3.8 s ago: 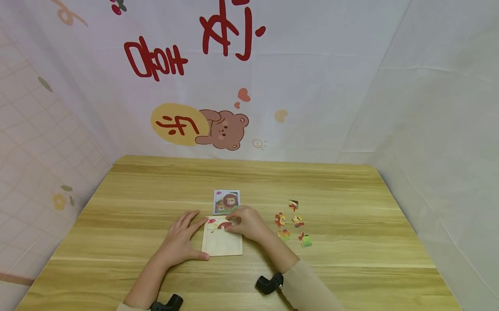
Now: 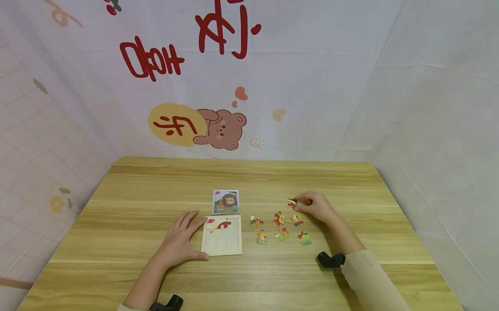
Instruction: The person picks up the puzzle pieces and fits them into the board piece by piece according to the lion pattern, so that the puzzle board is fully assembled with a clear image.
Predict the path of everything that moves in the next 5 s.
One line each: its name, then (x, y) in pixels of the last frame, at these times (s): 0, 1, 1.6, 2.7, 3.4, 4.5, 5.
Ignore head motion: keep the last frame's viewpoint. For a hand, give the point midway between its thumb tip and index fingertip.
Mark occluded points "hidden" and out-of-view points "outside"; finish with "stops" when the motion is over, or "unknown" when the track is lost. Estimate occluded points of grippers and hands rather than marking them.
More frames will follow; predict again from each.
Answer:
dark green and red corner puzzle piece: (292, 204) (287, 206) (271, 212) (239, 223) (234, 223) stops
right hand: (295, 205) (289, 208) (273, 215) (239, 226) (234, 226) (240, 226) (251, 228)

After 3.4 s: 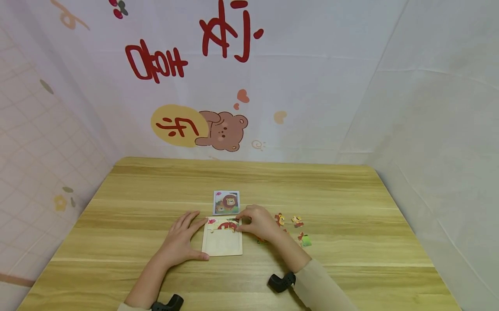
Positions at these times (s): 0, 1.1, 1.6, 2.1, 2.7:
right hand: (234, 227) (240, 227) (252, 229) (257, 226) unknown

